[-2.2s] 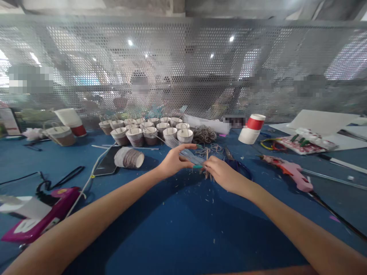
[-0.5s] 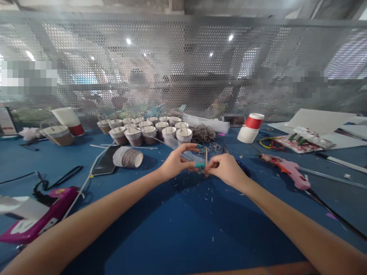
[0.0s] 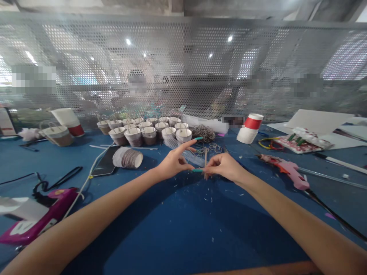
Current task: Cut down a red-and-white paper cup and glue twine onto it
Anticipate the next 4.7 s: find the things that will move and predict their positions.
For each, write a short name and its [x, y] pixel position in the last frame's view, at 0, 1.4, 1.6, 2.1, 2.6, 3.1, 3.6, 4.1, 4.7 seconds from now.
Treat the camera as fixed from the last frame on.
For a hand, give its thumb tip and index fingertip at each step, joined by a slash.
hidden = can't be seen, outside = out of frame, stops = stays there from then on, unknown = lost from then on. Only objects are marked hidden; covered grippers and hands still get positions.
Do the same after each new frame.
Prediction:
piece of stiff twine: [196, 170] [194, 164] [194, 164] [194, 164] [194, 165] [194, 166] [193, 165] [184, 156] [181, 155]
left hand: [194, 169]/[194, 142] [184, 160]/[190, 161] [181, 160]/[189, 160] [183, 160]/[189, 162] [184, 162]/[189, 164] [190, 164]/[191, 165] [191, 163]/[192, 165] [192, 165]/[193, 166] [194, 165]/[193, 167]

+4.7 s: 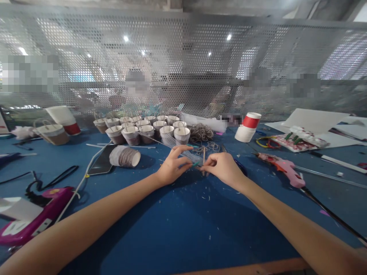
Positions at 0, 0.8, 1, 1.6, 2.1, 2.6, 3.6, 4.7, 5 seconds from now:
blue-handled scissors: [239, 166] [239, 166] [239, 166] [239, 166] [239, 166] [239, 166] [239, 166] [231, 143] [232, 135]
piece of stiff twine: [179, 154] [169, 152] [168, 154] [167, 155] [167, 154] [171, 153] [150, 165] stops
clear plastic ruler: [194, 159] [194, 159] [194, 159] [194, 159] [194, 159] [194, 159] [194, 159] [202, 156] [198, 163]
left hand: [192, 164]/[191, 165] [190, 165]/[191, 166] [191, 166]/[191, 169] [190, 163]/[189, 166] [189, 158]/[190, 162] [182, 149]/[179, 152] [177, 156]/[178, 156] [177, 153]/[176, 154] [175, 152]/[175, 153]
right hand: [199, 167]/[205, 170] [199, 166]/[207, 170] [199, 166]/[207, 170] [203, 164]/[207, 170] [203, 164]/[205, 169] [201, 167]/[204, 171] [215, 149]/[221, 144] [231, 147]/[238, 142] [232, 139]/[236, 135]

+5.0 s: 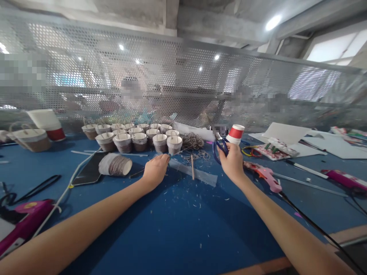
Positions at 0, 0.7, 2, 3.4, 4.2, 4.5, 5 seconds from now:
blue-handled scissors: [220, 145] [208, 157] [203, 165] stops
piece of stiff twine: [143, 171] [165, 174] stops
left hand: [167, 160]/[168, 162] [176, 161]/[177, 165] stops
right hand: [221, 148]/[224, 145] [206, 157]/[207, 159] [201, 167]/[207, 161] [198, 165]/[206, 162] [200, 166]/[207, 159] [199, 167]/[206, 160] [199, 167]/[206, 162]

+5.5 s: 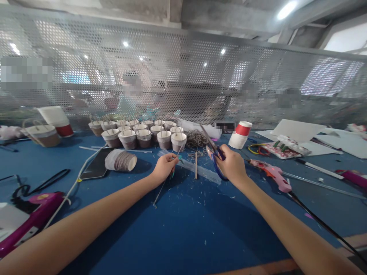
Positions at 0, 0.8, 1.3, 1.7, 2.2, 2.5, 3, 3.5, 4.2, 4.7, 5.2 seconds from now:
blue-handled scissors: [216, 153] [217, 159] [211, 163] [206, 165] [206, 164] [206, 164] [206, 164] [208, 164] [210, 164] [219, 156] [228, 161]
piece of stiff twine: [170, 170] [166, 162] [169, 140] [176, 139] [180, 143] [181, 144] [181, 145] [183, 146] [184, 147] [177, 148] [176, 167]
left hand: [180, 158]/[179, 161] [178, 148]/[180, 152] [175, 142]/[175, 145] [178, 143]/[175, 150] [179, 149]/[178, 155] [179, 148]/[179, 155] [179, 149]/[178, 155] [180, 150]/[180, 156] [181, 150]/[180, 157] [182, 146]/[182, 152] [179, 143]/[180, 143]
right hand: [211, 153]/[219, 156] [210, 148]/[211, 162] [202, 156]/[198, 166] [204, 162]/[197, 173] [204, 163]/[200, 170] [203, 164]/[200, 170] [203, 161]/[202, 170] [199, 164]/[203, 173] [200, 161]/[207, 174] [209, 152]/[214, 164] [224, 158]/[232, 162]

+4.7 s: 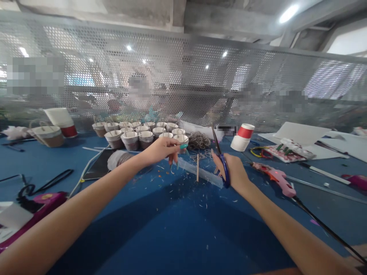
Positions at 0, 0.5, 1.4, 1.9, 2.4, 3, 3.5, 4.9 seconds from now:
blue-handled scissors: [221, 159] [230, 164] [234, 168] stops
twine-wrapped paper cup: [119, 160] [119, 160] [119, 160] [132, 158] [179, 175] [155, 146] [177, 167] [177, 165]
piece of stiff twine: [179, 150] [178, 169] [207, 151] [205, 153] [207, 152] [207, 152] [204, 152] [180, 133]
left hand: [184, 148]/[184, 153] [181, 145]/[182, 145] [152, 150]/[150, 143] [141, 155]/[137, 149] [185, 177]/[186, 171] [159, 143]/[156, 140] [185, 171]/[181, 165] [174, 137]/[176, 151]
right hand: [211, 155]/[216, 166] [227, 161]/[234, 165] [206, 157]/[202, 163] [204, 158]/[203, 166] [206, 157]/[205, 164] [207, 157]/[206, 166] [205, 157]/[204, 166] [181, 131]/[185, 150]

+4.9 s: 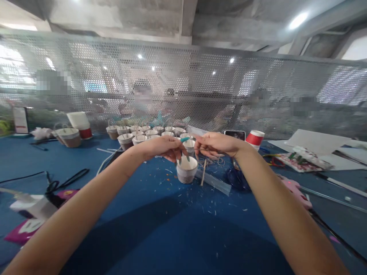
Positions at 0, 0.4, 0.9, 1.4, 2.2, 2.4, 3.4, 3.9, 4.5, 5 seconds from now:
piece of stiff twine: [191, 139] [190, 140] [188, 138] [185, 135] [184, 128] [184, 128] stops
left hand: [185, 143]/[187, 155] [185, 145]/[184, 153] [183, 141]/[184, 146] [179, 137]/[183, 140] [180, 136]/[181, 136] stops
right hand: [192, 137]/[196, 155] [193, 138]/[196, 152] [192, 136]/[193, 138] [193, 129]/[190, 134] [192, 130]/[194, 133] [191, 130]/[194, 132] [193, 131]/[195, 133] [193, 130]/[195, 133] [193, 131]/[193, 131] [193, 127]/[193, 140]

